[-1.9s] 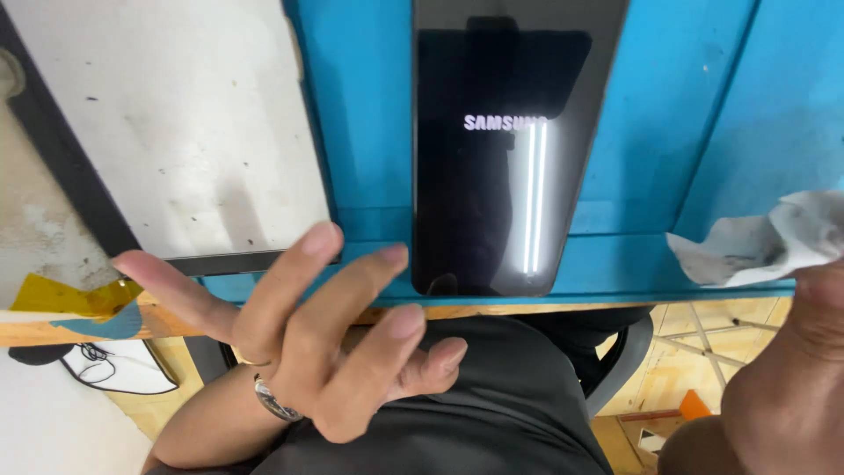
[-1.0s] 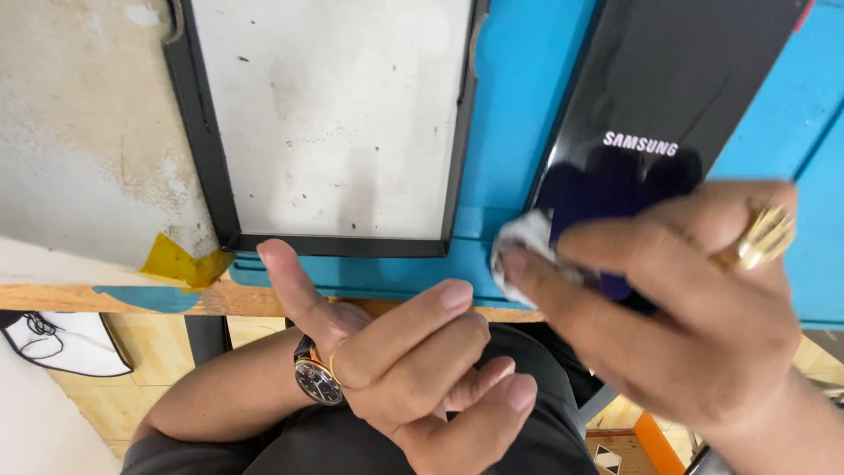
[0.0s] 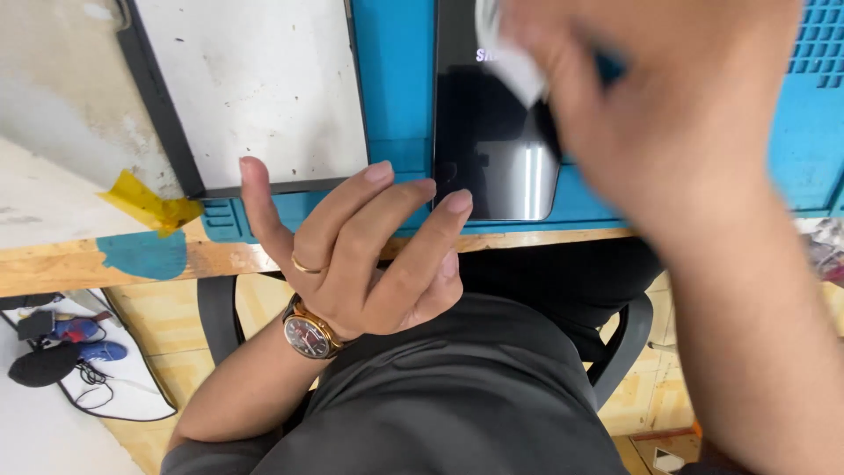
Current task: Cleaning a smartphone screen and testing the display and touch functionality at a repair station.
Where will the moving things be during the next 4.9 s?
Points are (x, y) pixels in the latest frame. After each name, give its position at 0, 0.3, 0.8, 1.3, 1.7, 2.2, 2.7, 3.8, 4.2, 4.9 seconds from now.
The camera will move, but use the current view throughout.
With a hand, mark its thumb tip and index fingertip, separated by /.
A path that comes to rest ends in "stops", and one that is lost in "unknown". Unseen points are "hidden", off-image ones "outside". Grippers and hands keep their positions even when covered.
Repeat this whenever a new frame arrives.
Samsung smartphone: (496, 86) (496, 86) (545, 58) (682, 163) (646, 337) (592, 350) (590, 354) (599, 350) (587, 323) (560, 388)
white cleaning wipe: (512, 55) (613, 354) (695, 474) hidden hidden hidden hidden hidden hidden hidden
left hand: (436, 242)/(466, 194) (463, 316)/(470, 255) (690, 176)/outside outside outside/(814, 442) (594, 400)/(628, 352) (539, 446)/(623, 339) (552, 403)/(612, 332) (516, 356)/(596, 296) outside/(647, 402)
right hand: outside/(531, 38) (646, 384)/(633, 374) outside/(693, 474) outside (745, 334)/(728, 324) outside/(737, 363) (685, 368)/(706, 338) (667, 399)/(693, 414) (715, 389)/(738, 291) outside/(720, 390)

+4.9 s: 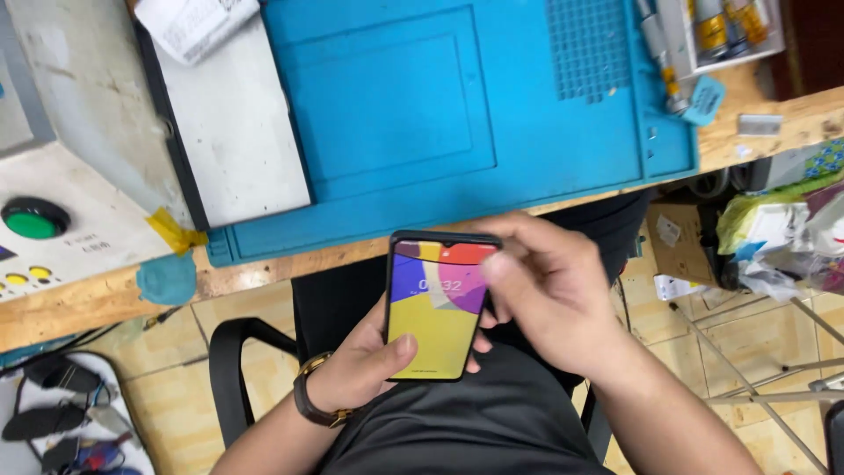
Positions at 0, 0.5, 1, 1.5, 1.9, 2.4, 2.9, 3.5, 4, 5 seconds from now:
Samsung smartphone: (437, 307) (449, 226) (408, 196) (418, 191) stops
folded white paper receipt: (195, 24) (195, 24) (195, 24) (195, 24) outside (393, 296) (477, 295) (475, 314) (508, 357) (501, 338)
left hand: (414, 342)/(469, 286) (397, 332)/(457, 297) (337, 314)/(375, 319) (340, 356)/(371, 346) (249, 400)/(285, 371) (173, 412)/(264, 318) (364, 374)/(390, 355) (349, 352)/(337, 343) (376, 386)/(377, 378) (378, 400)/(409, 429)
right hand: (486, 259)/(464, 240) (464, 149)/(463, 162) (348, 155)/(369, 101) (112, 87)/outside outside (235, 385)/(217, 364) (472, 384)/(483, 353) (461, 381)/(454, 361) (483, 406)/(488, 420) (454, 391)/(452, 322)

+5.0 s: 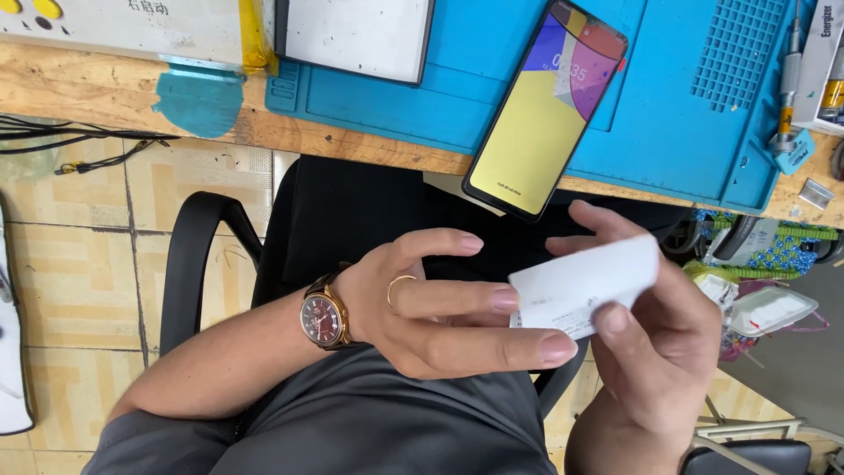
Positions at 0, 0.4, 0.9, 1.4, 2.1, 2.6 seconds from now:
Samsung smartphone: (546, 110) (546, 110) (546, 110) (565, 94) (548, 138) (516, 174)
folded white paper receipt: (580, 288) (552, 306) (545, 288) (593, 137) (576, 196) (525, 217)
left hand: (500, 296)/(554, 333) (518, 284)/(511, 311) (540, 269)/(533, 268) (559, 201)/(481, 224) (561, 187)/(535, 166) (526, 203)/(527, 184)
right hand: (607, 310)/(593, 244) (587, 296)/(553, 260) (566, 274)/(561, 263) (602, 143)/(623, 89) (584, 201)/(591, 163) (544, 225)/(541, 210)

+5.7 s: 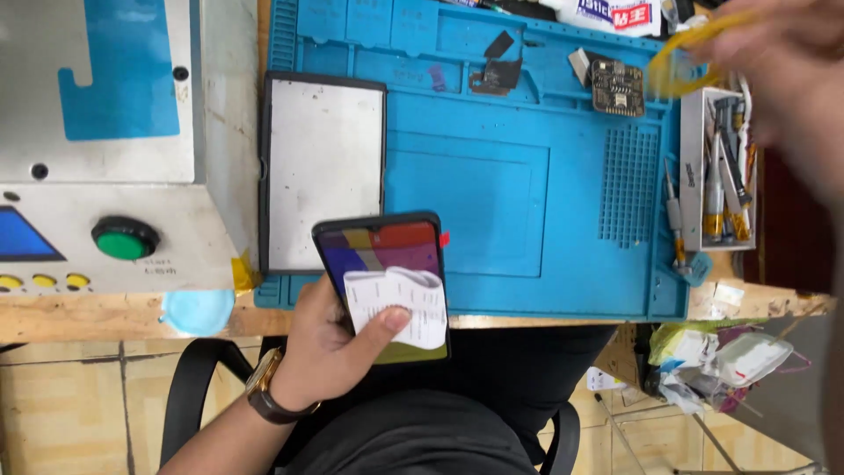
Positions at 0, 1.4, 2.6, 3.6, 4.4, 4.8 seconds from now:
Samsung smartphone: (386, 280) (426, 386) (442, 372) (445, 379) (453, 389) (456, 381)
folded white paper receipt: (397, 303) (393, 387) (383, 396) (379, 395) (391, 402) (396, 391)
bunch of yellow rubber bands: (688, 59) (499, 277) (499, 277) (499, 277) (499, 277) hidden
single yellow rubber band: hidden hidden (456, 433) (430, 449) (535, 399) (459, 444)
left hand: (402, 311)/(397, 284) (363, 394)/(398, 337) (353, 376)/(391, 315) (355, 381)/(392, 386) (359, 385)/(407, 328) (365, 377)/(407, 321)
right hand: (726, 45)/(720, 21) (416, 436)/(458, 341) outside/(421, 430) outside/(397, 444) (514, 418)/(525, 370) (452, 456)/(427, 441)

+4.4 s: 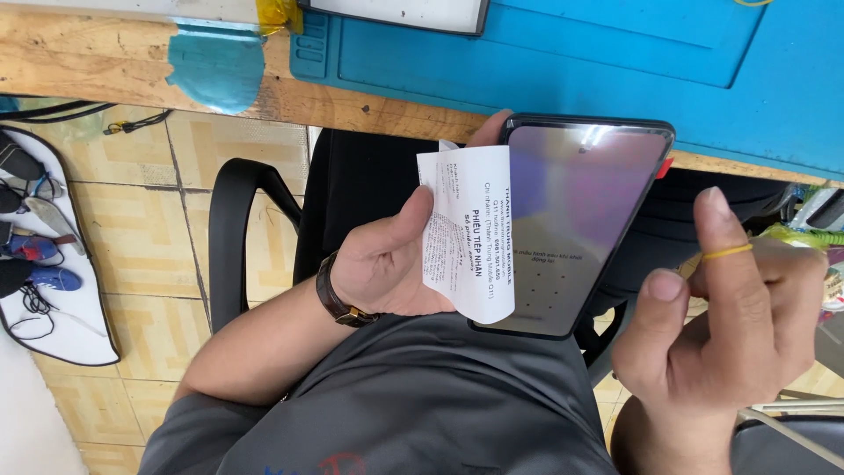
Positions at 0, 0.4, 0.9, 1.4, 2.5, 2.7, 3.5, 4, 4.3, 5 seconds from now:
Samsung smartphone: (570, 224) (576, 214) (564, 206) (569, 207) (570, 203) (564, 200) (585, 219) (574, 238) (576, 260) (575, 268)
folded white paper receipt: (467, 231) (476, 218) (469, 208) (473, 215) (471, 210) (468, 205) (495, 233) (505, 237) (495, 260) (459, 243)
single yellow rubber band: (727, 251) (568, 298) (616, 300) (599, 304) (600, 302) (596, 289) (655, 211) (636, 223) (627, 228) (637, 257)
left hand: (426, 195)/(501, 133) (435, 186)/(504, 121) (428, 180)/(495, 116) (431, 182)/(498, 117) (429, 183)/(495, 114) (425, 180)/(492, 110) (452, 200)/(521, 134) (468, 214)/(521, 155) (468, 233)/(516, 176) (474, 216)/(485, 203)
right hand: (673, 276)/(714, 205) (555, 312)/(515, 288) (611, 287)/(565, 287) (588, 283)/(544, 277) (510, 362)/(528, 284) (490, 366)/(513, 271) (563, 301)/(643, 171) (560, 275)/(597, 198) (605, 309)/(590, 212) (555, 361)/(618, 238)

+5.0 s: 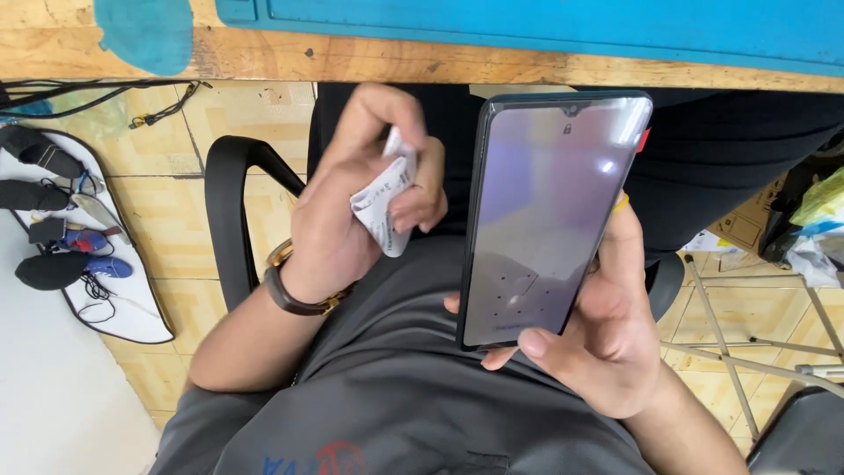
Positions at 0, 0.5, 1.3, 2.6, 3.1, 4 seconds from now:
Samsung smartphone: (545, 222) (490, 223) (478, 216) (498, 230) (490, 216) (433, 186)
folded white paper receipt: (385, 198) (418, 245) hidden hidden hidden hidden
single yellow rubber band: (620, 203) hidden hidden hidden hidden (585, 237)
left hand: (402, 163)/(411, 145) (391, 149)/(513, 164) (385, 132)/(497, 144) (431, 161)/(512, 213) (431, 131)/(517, 153) (330, 100)/(520, 118)
right hand: (520, 332)/(599, 181) (500, 336)/(515, 197) (500, 332)/(541, 170) (488, 271)/(494, 208) (508, 258)/(490, 205) (555, 281)/(599, 188)

